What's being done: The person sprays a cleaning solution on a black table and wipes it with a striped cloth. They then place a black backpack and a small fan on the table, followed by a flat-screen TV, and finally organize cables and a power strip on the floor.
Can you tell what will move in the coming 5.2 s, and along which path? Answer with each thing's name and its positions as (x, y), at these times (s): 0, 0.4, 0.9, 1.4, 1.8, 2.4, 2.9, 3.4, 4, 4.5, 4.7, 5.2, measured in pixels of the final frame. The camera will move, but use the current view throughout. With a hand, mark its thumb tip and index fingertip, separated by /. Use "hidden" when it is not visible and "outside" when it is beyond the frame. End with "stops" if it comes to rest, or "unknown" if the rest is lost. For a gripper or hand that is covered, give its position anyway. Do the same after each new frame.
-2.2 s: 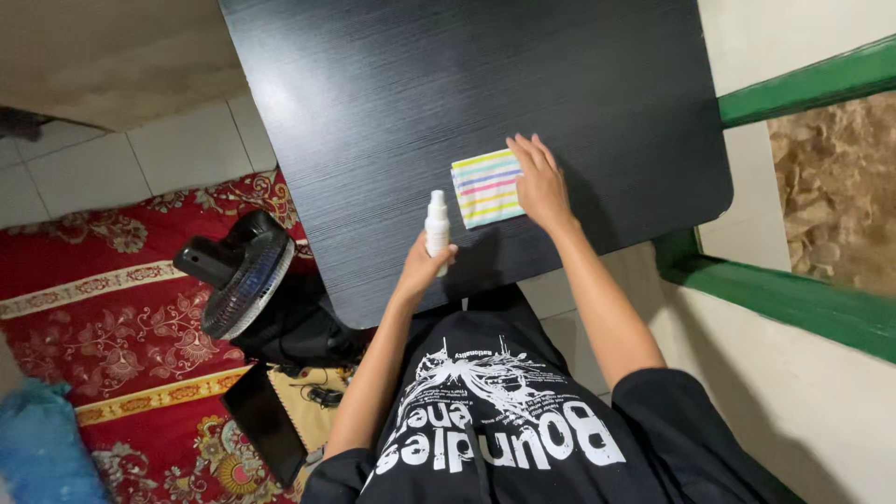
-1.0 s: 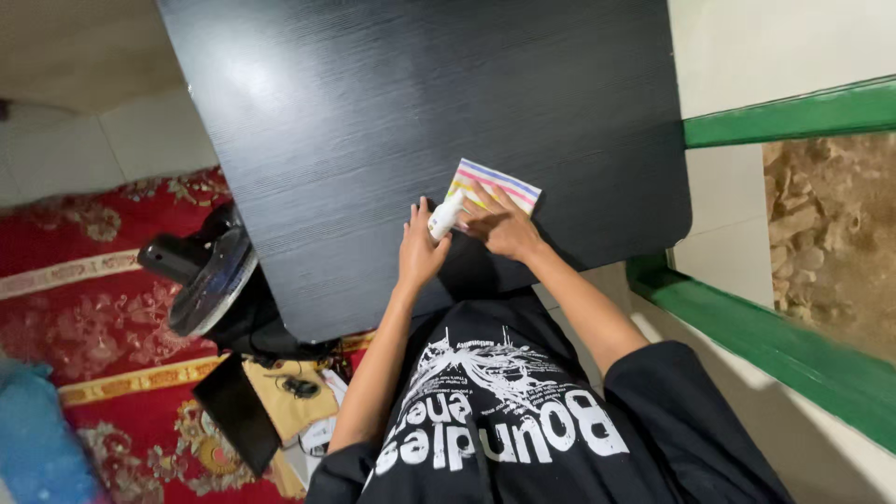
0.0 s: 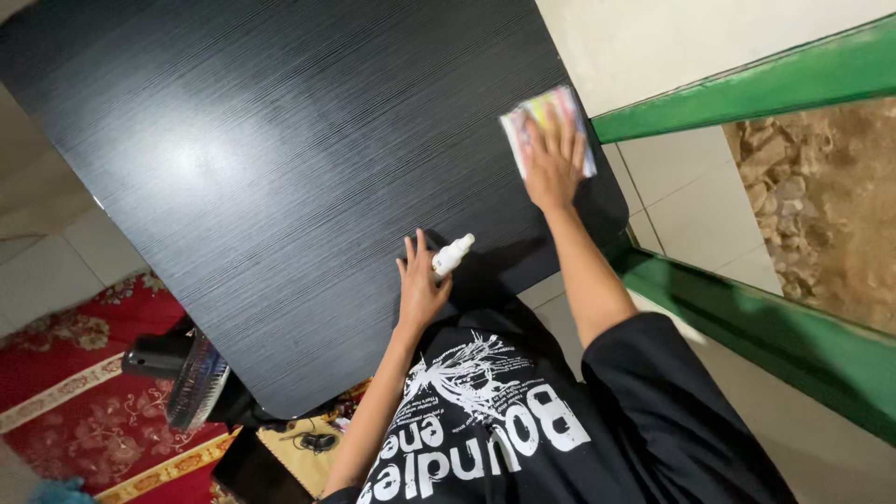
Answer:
white spray bottle: (449, 258) (448, 254) (445, 251) (440, 250) (426, 245) (427, 235) (434, 234) (569, 267) (626, 252) (634, 246) stops
striped cloth: (547, 136) (476, 242) (523, 258) (589, 213) (454, 209) (436, 210) (494, 201) (485, 212) stops
left hand: (448, 276)/(437, 256) (451, 273)/(426, 236) (451, 269)/(425, 233) (449, 267)/(423, 231) (439, 262)/(401, 225) (439, 254)/(419, 226) (442, 253)/(415, 224) (555, 278)/(550, 258) (620, 259)/(632, 235) (629, 248)/(634, 225) (611, 260)/(599, 236) (443, 274)/(430, 242)
right hand: (528, 146)/(529, 117) (457, 275)/(450, 256) (514, 273)/(513, 247) (567, 212)/(582, 185) (445, 229)/(429, 205) (410, 233)/(399, 208) (479, 213)/(482, 190) (557, 281)/(582, 266) (614, 247)/(630, 239) (616, 244)/(649, 249) (616, 258)/(621, 253) (493, 230)/(485, 205)

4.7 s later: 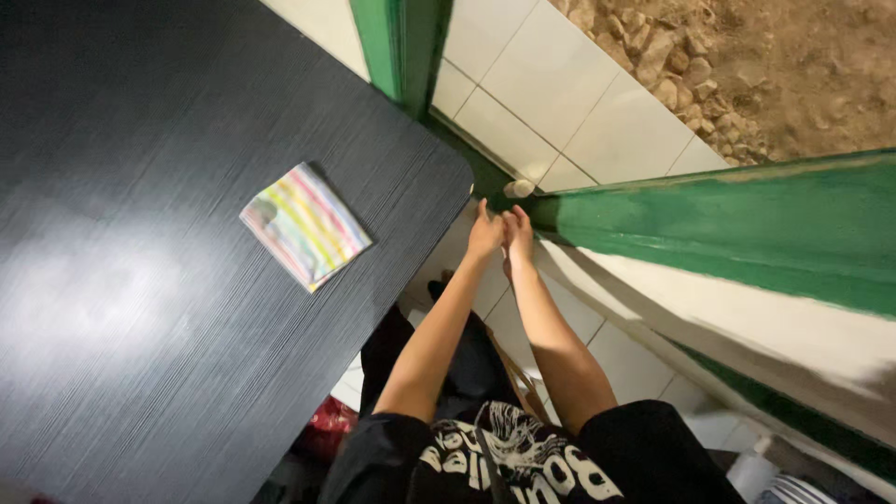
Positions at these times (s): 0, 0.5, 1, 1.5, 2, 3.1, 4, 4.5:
striped cloth: (305, 227) (307, 225) (326, 235) (351, 263) (371, 221) (255, 78) outside (31, 96)
left hand: (501, 214)/(483, 195) (289, 316)/(251, 289) (283, 329)/(242, 291) (292, 328)/(247, 294) (285, 324)/(250, 290) (191, 251)/(156, 224) (75, 125)/(17, 127) outside
right hand: (507, 210)/(515, 202) (307, 242)/(280, 220) (296, 250)/(278, 222) (323, 294)/(311, 251) (325, 254)/(324, 200) (211, 91)/(180, 51) outside outside

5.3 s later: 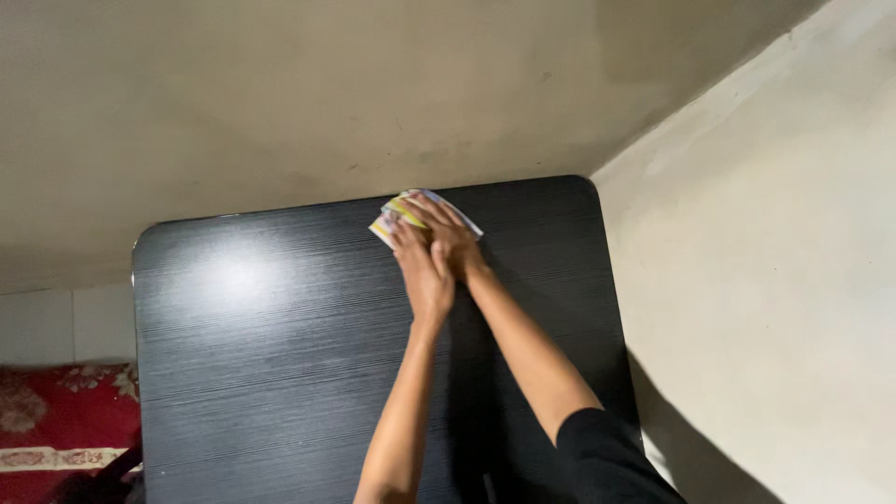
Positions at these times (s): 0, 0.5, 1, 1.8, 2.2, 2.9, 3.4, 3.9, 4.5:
striped cloth: (424, 227) (532, 228) (577, 232) (527, 365) (423, 435) outside outside outside outside
left hand: (438, 245)/(403, 224) (470, 252)/(439, 226) (474, 288)/(439, 262) (455, 492)/(414, 463) outside/(407, 487) outside outside outside outside
right hand: (410, 239)/(403, 205) (505, 226)/(519, 198) (552, 233)/(564, 203) (506, 369)/(508, 337) (414, 454)/(405, 423) outside/(438, 502) outside outside outside

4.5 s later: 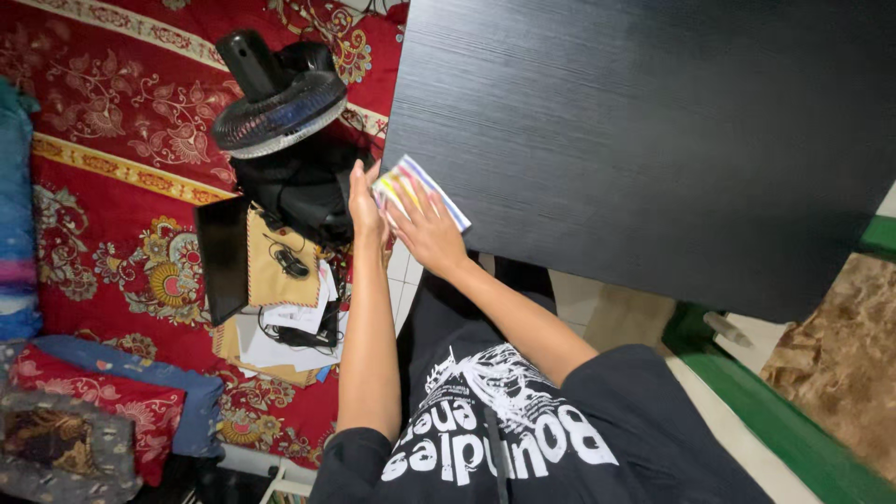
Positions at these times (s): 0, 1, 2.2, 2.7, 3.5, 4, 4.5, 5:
striped cloth: (417, 203) (543, 152) (452, 37) outside outside outside outside outside
left hand: (358, 175)/(363, 161) (394, 160)/(376, 146) (392, 68)/(398, 83) outside outside outside outside outside
right hand: (395, 232)/(388, 200) (527, 165)/(535, 152) (423, 63)/(419, 23) outside outside outside outside outside

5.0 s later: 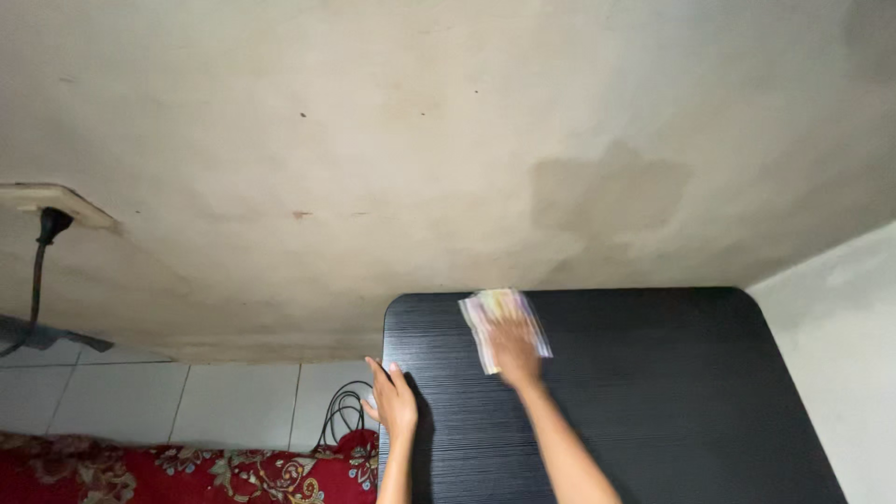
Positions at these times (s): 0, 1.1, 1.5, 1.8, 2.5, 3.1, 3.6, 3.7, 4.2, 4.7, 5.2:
striped cloth: (504, 329) (547, 390) outside outside (597, 440) (415, 378) outside outside outside outside outside
left hand: (394, 367)/(366, 358) outside outside outside (413, 433)/(369, 420) (377, 425)/(352, 418) outside outside outside outside outside
right hand: (496, 328)/(482, 304) (515, 391)/(534, 363) outside (593, 495)/(614, 466) (573, 444)/(583, 412) (398, 401)/(394, 366) outside outside outside outside outside

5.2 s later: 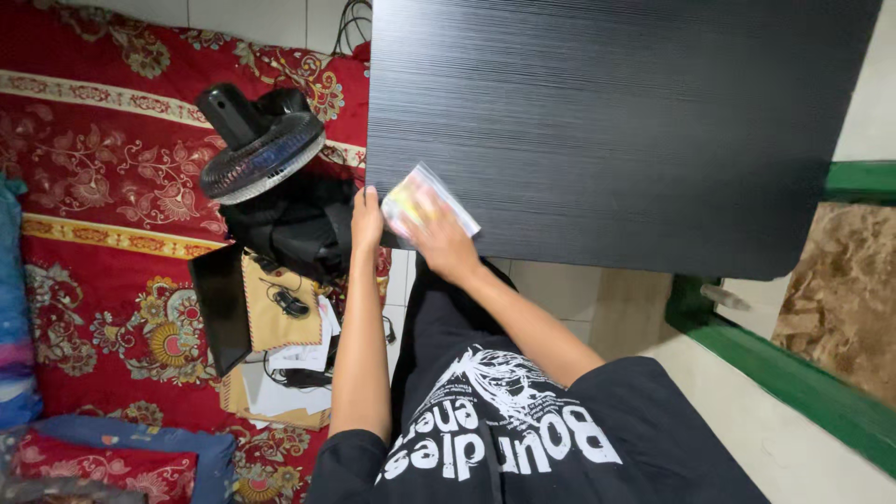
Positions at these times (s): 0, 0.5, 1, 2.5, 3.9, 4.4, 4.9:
striped cloth: (427, 210) (664, 230) (513, 148) (674, 145) (676, 209) (758, 248) (795, 232)
left hand: (371, 188)/(367, 187) (398, 197)/(355, 180) (402, 187)/(351, 154) (631, 174)/(637, 130) (685, 199)/(693, 155) (678, 207)/(691, 164) (677, 216)/(688, 175)
right hand: (419, 235)/(410, 213) (642, 219)/(675, 202) (485, 168)/(514, 130) (641, 166)/(656, 132) (643, 221)/(659, 189) (731, 246)/(767, 228) (756, 236)/(794, 225)

